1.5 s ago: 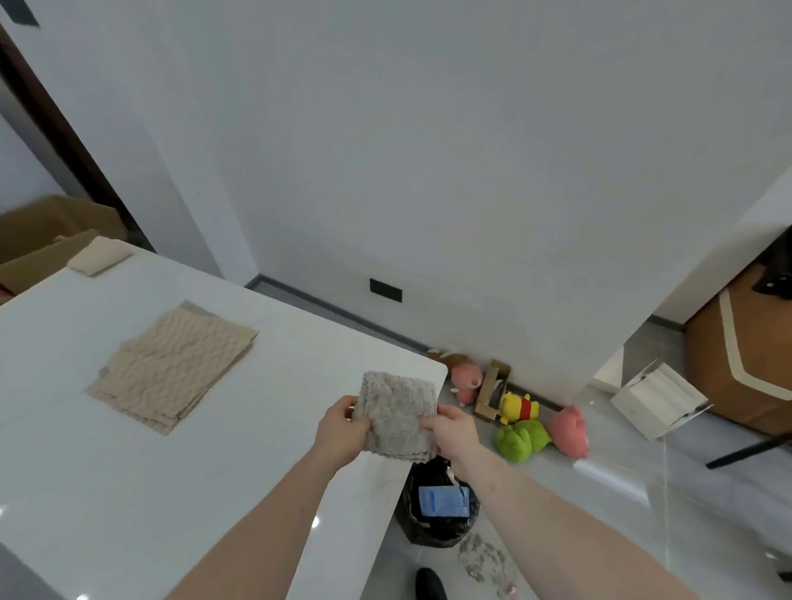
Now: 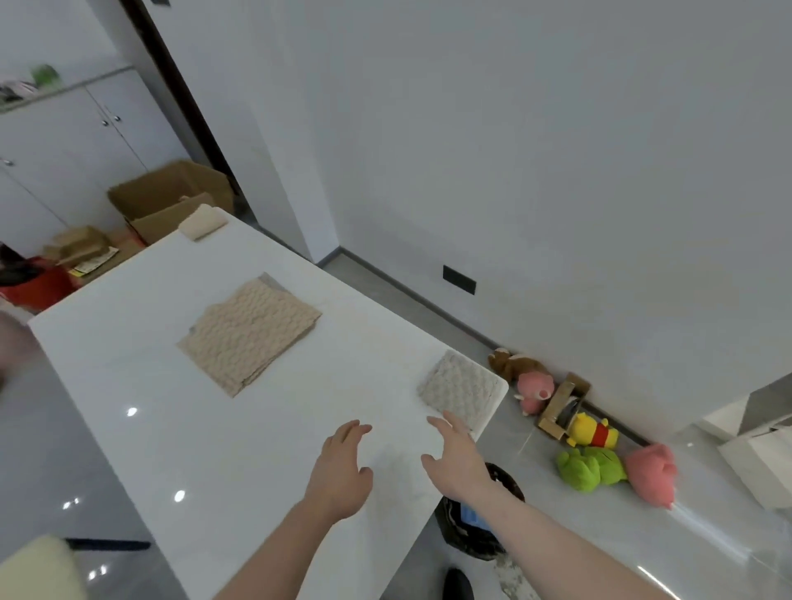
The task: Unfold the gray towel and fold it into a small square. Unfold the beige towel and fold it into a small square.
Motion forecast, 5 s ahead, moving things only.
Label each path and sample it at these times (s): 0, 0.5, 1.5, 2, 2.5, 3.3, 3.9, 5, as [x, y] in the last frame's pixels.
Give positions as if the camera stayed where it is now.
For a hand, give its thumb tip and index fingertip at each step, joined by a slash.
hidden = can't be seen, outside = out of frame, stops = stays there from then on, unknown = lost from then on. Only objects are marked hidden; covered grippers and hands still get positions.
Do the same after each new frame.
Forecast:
left hand: [362, 466]/[367, 423] [211, 514]/[233, 461] [9, 451]/[43, 408] [105, 379]/[136, 356] [69, 368]/[103, 354] [146, 343]/[171, 338] [183, 359]/[189, 336] [172, 361]/[180, 334]
right hand: [425, 452]/[430, 414] [309, 498]/[316, 449] [127, 452]/[154, 407] [153, 415]/[183, 383] [115, 409]/[150, 379] [172, 370]/[193, 353] [223, 376]/[221, 365] [216, 386]/[210, 379]

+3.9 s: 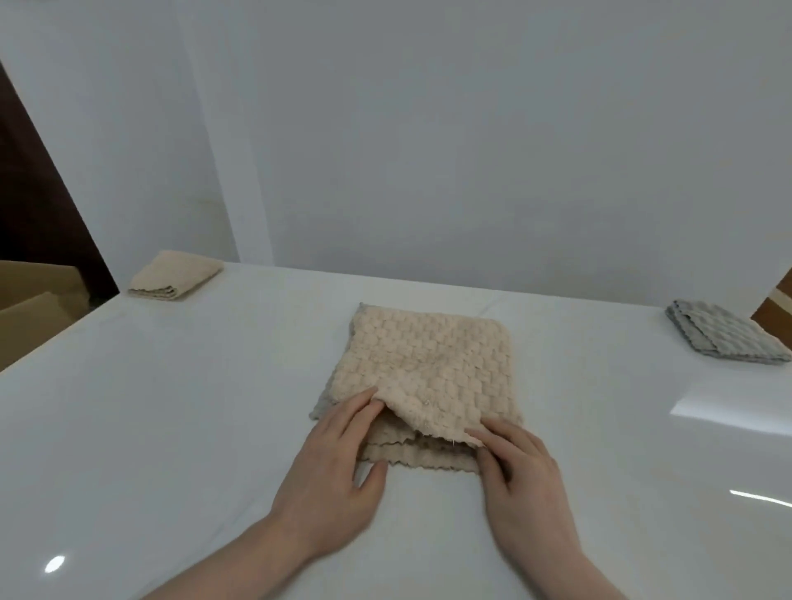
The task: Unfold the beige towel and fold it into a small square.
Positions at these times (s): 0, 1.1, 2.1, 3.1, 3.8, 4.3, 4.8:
beige towel: [427, 371] [427, 370] [474, 583] [464, 538] outside [503, 584] [492, 563]
left hand: [385, 459]/[386, 397] [376, 468]/[374, 396] [351, 507]/[321, 480] [379, 497]/[375, 490] outside outside outside/[490, 556]
right hand: [478, 453]/[464, 432] [517, 463]/[501, 453] [783, 569]/[759, 576] [631, 546]/[612, 549] outside outside/[599, 566] outside/[552, 553]

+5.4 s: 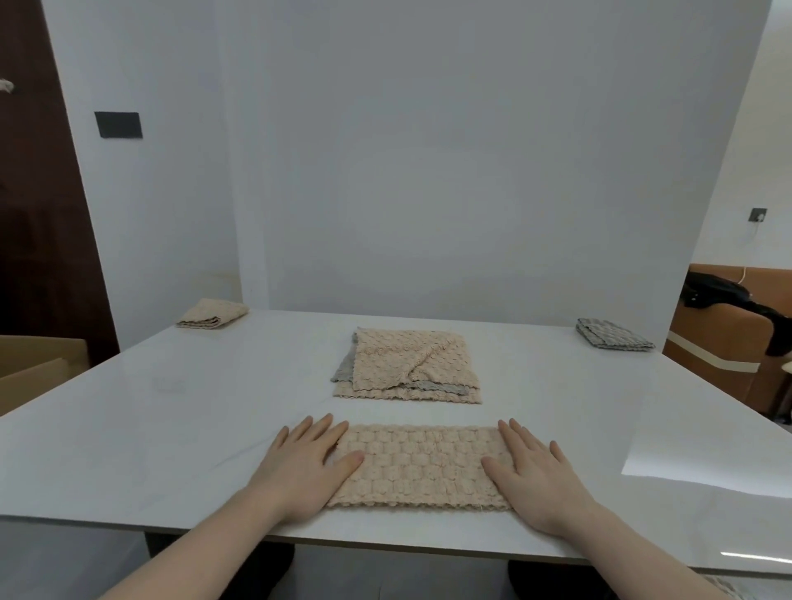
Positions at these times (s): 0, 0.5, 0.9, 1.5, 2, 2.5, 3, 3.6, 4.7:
beige towel: [421, 466] [427, 465] [425, 461] [390, 471] [382, 460] [382, 461] [386, 460] [393, 440] [232, 314]
left hand: [361, 449]/[346, 415] [351, 442]/[342, 416] [351, 443]/[340, 416] [342, 439]/[343, 419] [356, 443]/[359, 398] [361, 463]/[353, 416] [363, 452]/[346, 415] [367, 456]/[354, 452] [184, 345]/[167, 344]
right hand: [487, 453]/[502, 417] [504, 455]/[516, 451] [489, 419]/[495, 414] [361, 438]/[371, 414] [405, 443]/[399, 407] [405, 462]/[412, 420] [415, 456]/[438, 417] [416, 448]/[423, 435] [264, 312]/[267, 329]

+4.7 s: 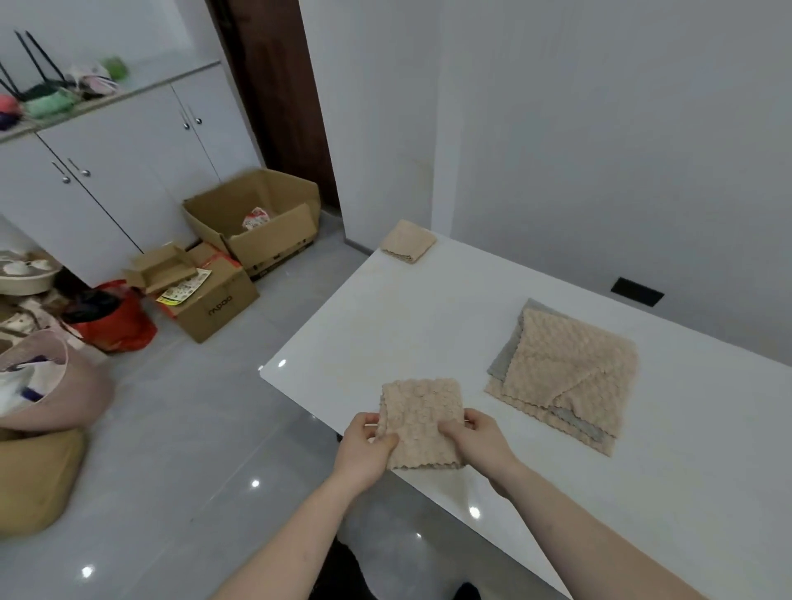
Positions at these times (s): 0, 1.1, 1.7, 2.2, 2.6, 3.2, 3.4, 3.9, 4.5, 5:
beige towel: [422, 423] [280, 346] [247, 305] [285, 295] [325, 292] [353, 305] stops
left hand: [394, 436]/[385, 422] [251, 348]/[246, 336] [217, 303]/[219, 294] [258, 282]/[263, 275] [303, 273]/[310, 268] [327, 289]/[339, 286] [321, 292]/[335, 289] [316, 304]/[340, 292] [307, 344]/[332, 320] [386, 385]/[405, 352]
right hand: [442, 426]/[442, 427] [288, 341]/[292, 348] [244, 299]/[249, 306] [279, 290]/[280, 297] [320, 290]/[320, 299] [348, 304]/[374, 302] [341, 305]/[362, 293] [341, 321]/[358, 305] [349, 369]/[372, 342] [455, 419]/[477, 388]

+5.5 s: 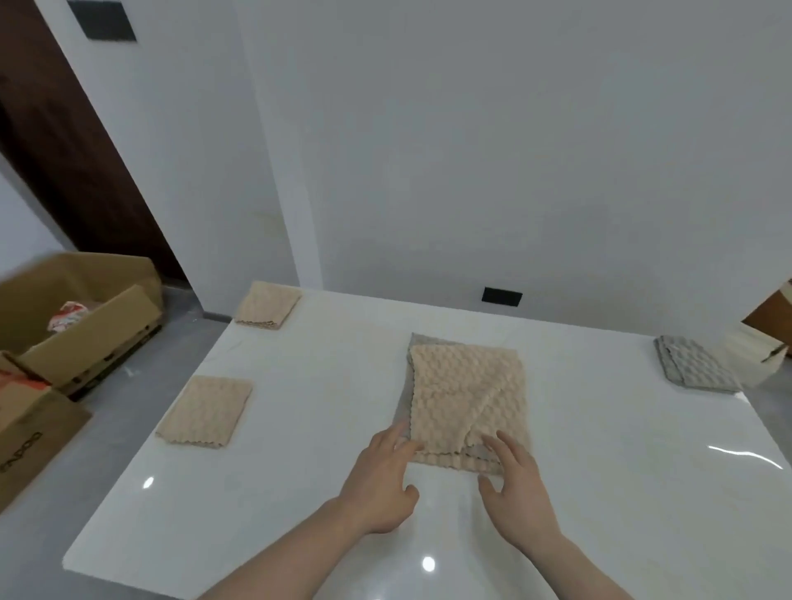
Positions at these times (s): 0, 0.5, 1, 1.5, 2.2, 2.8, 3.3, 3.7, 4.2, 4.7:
beige towel: [468, 398] [468, 398] [467, 398] [468, 398] [488, 411] [464, 509] [484, 555] [442, 516] [452, 483] [445, 533]
left hand: [412, 481]/[422, 438] [447, 488]/[444, 446] [441, 491]/[432, 450] [439, 488]/[429, 439] [451, 493]/[469, 453] [490, 584]/[496, 585] [381, 576]/[404, 592] [392, 495]/[400, 480] [392, 453]/[403, 451] [380, 566]/[388, 565]
right hand: [485, 482]/[485, 440] [491, 463]/[494, 438] [503, 468]/[498, 451] [511, 464]/[500, 455] [508, 471]/[504, 468] [461, 592]/[462, 571] outside [503, 513]/[501, 513] [509, 471]/[502, 464] [507, 587]/[496, 580]

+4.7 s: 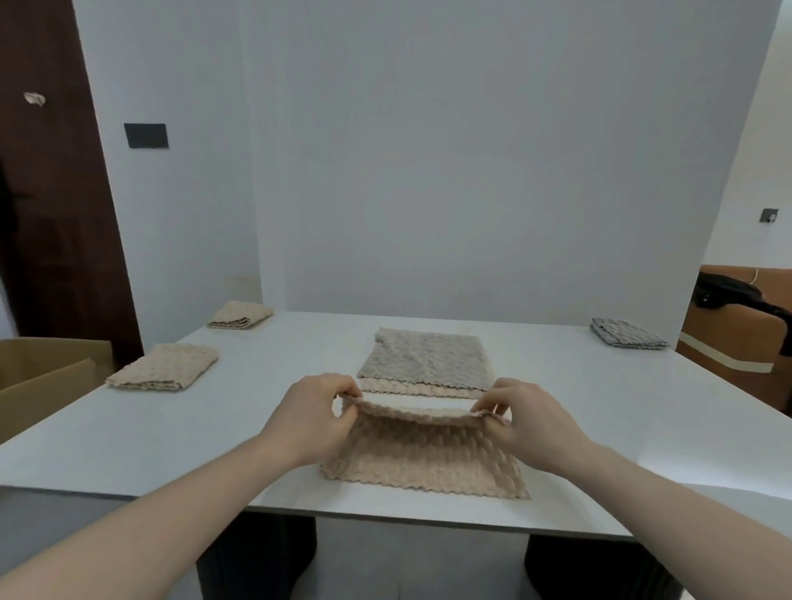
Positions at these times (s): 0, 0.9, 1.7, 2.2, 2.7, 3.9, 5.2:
beige towel: [423, 445] [443, 453] [428, 429] [401, 433] [433, 431] [385, 425] [369, 432]
left hand: [353, 403]/[362, 403] [432, 433]/[430, 406] [436, 426]/[423, 397] [356, 422]/[348, 394] [425, 424]/[417, 397] [338, 407]/[349, 398] [350, 413]/[370, 397]
right hand: [485, 415]/[473, 416] [472, 423]/[466, 399] [449, 416]/[449, 392] [448, 423]/[455, 396] [448, 424]/[459, 396] [407, 368]/[410, 364] [382, 418]/[386, 394]

